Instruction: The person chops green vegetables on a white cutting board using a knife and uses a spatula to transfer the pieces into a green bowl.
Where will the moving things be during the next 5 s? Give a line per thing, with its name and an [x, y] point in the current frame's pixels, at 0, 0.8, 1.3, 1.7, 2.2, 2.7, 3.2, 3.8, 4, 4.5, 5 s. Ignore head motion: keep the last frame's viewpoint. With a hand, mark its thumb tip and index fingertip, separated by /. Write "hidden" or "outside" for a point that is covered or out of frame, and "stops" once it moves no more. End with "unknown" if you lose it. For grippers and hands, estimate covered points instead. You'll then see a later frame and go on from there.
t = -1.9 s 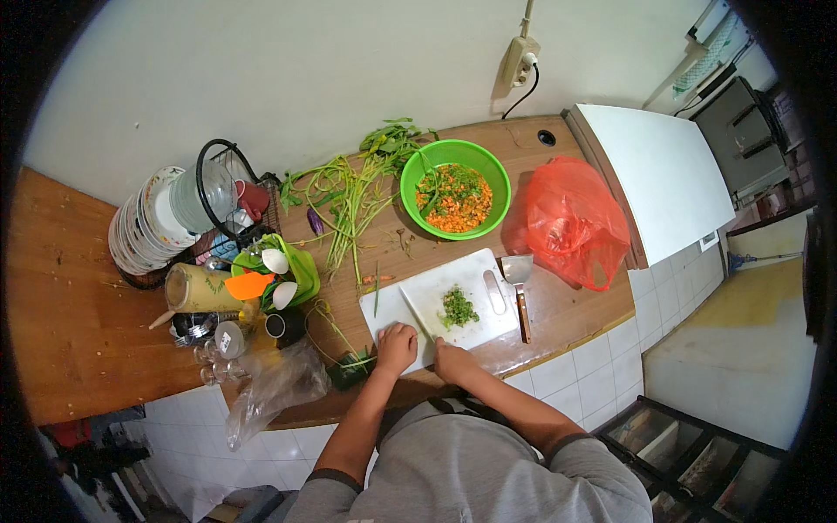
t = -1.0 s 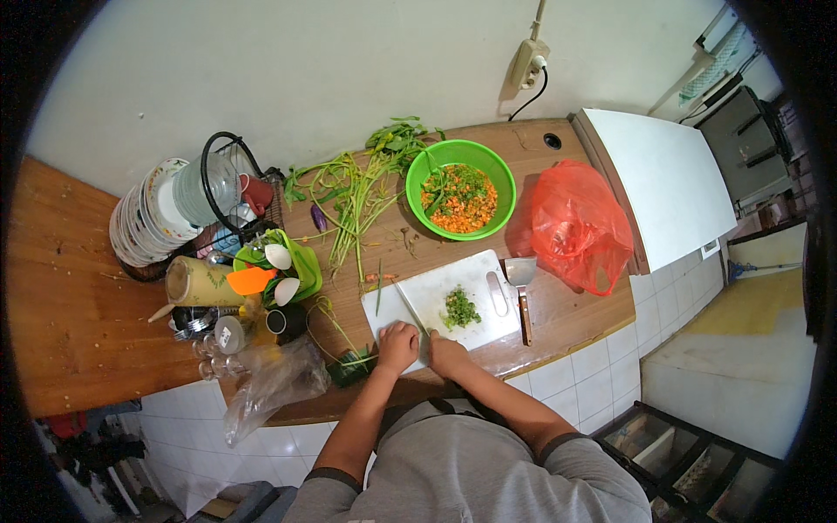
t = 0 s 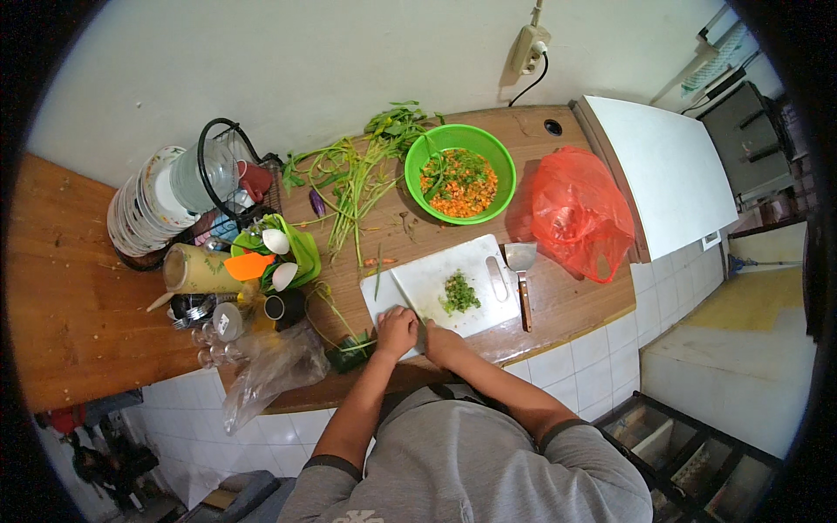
kitchen knife: [412, 302] [414, 310] [406, 305] [403, 309] [410, 306] [431, 296] [422, 306] [413, 302] stops
green onion stalks: [379, 332] [368, 344] [367, 342] [366, 343] [363, 346] [364, 343] [371, 340] stops
right hand: [431, 343]/[433, 332] [435, 350]/[438, 340] [423, 347]/[426, 336] [423, 345]/[423, 331] [430, 342]/[431, 330] [444, 334]/[449, 328] [442, 339]/[442, 330] [435, 339]/[435, 329] stops

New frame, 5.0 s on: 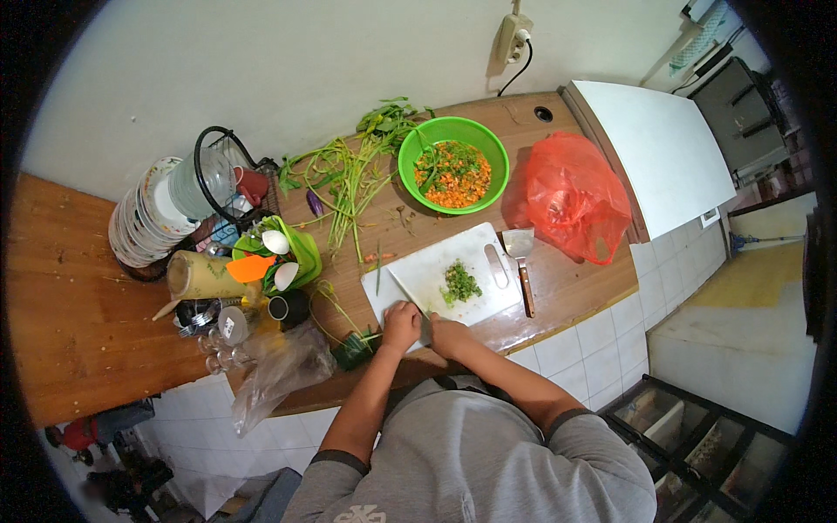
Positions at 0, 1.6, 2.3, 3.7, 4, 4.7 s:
green onion stalks: [377, 336] [380, 336] [408, 322] stops

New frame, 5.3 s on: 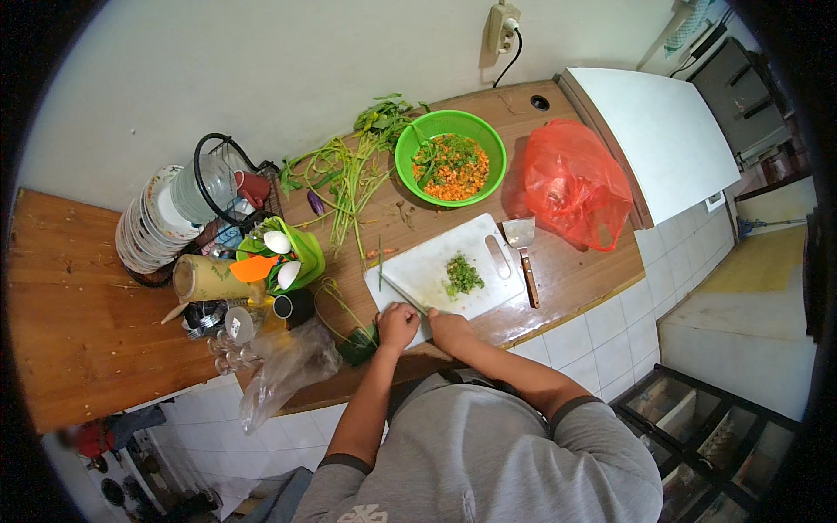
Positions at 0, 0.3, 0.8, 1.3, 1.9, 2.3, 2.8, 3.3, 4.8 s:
kitchen knife: [411, 301] [409, 302] [409, 303] [407, 303] [411, 294] [423, 288] [424, 295] [417, 292] [415, 294]
green onion stalks: [411, 318] [410, 316] [411, 317] [409, 317] [407, 321] [403, 329] [425, 304] hidden hidden

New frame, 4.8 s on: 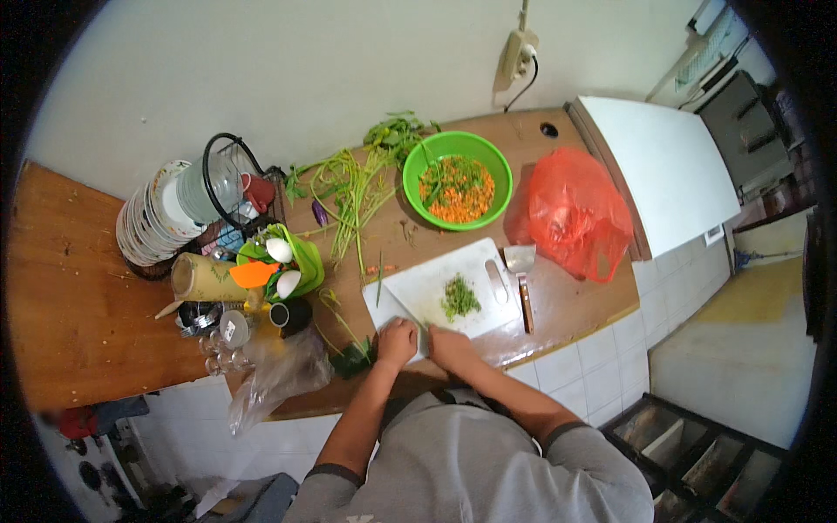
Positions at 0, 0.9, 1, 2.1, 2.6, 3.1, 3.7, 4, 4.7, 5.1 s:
right hand: [434, 344]/[435, 338] [433, 343]/[435, 335] [433, 344]/[435, 335] [432, 346]/[434, 340] [432, 347]/[432, 340] [429, 352]/[431, 345] [426, 351]/[428, 344] [429, 362]/[433, 349] stops

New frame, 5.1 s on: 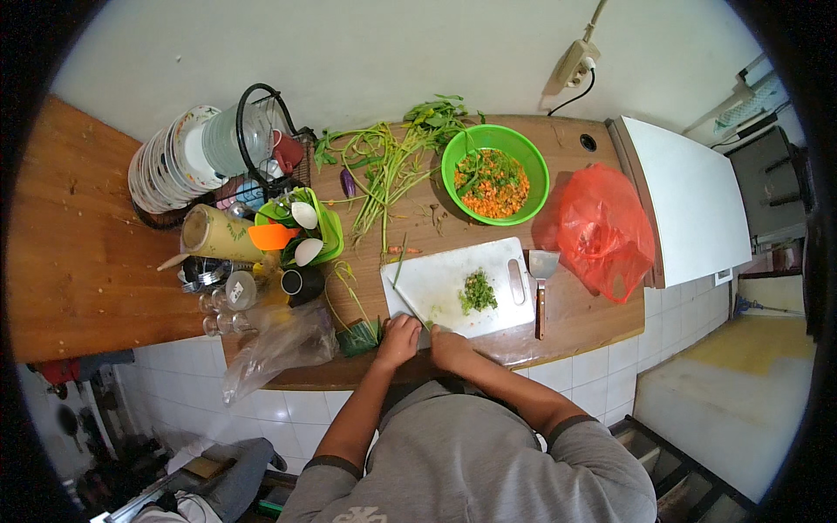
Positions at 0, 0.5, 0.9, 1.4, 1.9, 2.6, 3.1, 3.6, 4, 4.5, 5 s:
kitchen knife: [415, 310] [414, 311] [423, 300] [425, 305] [427, 308] [423, 301] [439, 295] [452, 293] [416, 331] [445, 297] [433, 306]
left hand: [417, 330]/[417, 328] [417, 327]/[417, 326] [420, 325]/[418, 324] [420, 318]/[420, 316] [424, 315]/[423, 314] [423, 316]/[421, 318] [413, 329]/[414, 324] [407, 327]/[405, 323] [388, 315]/[386, 312] [407, 322]/[406, 319] [427, 320]/[427, 318]
right hand: [435, 346]/[436, 334] [435, 346]/[437, 331] [437, 337]/[442, 329] [438, 338]/[444, 331] [445, 343]/[450, 337] [427, 344]/[435, 333] [445, 334]/[450, 323] [457, 329]/[463, 320] [436, 355]/[438, 344] [453, 334]/[460, 326] [446, 342]/[449, 333]

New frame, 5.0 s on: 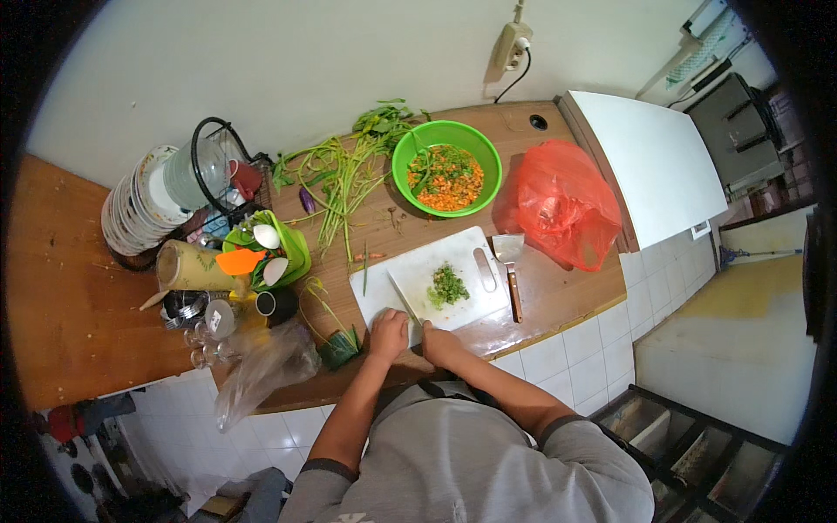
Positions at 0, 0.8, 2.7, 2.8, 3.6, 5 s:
kitchen knife: [409, 307] [405, 301] [400, 306] [400, 305] [392, 303] [403, 304]

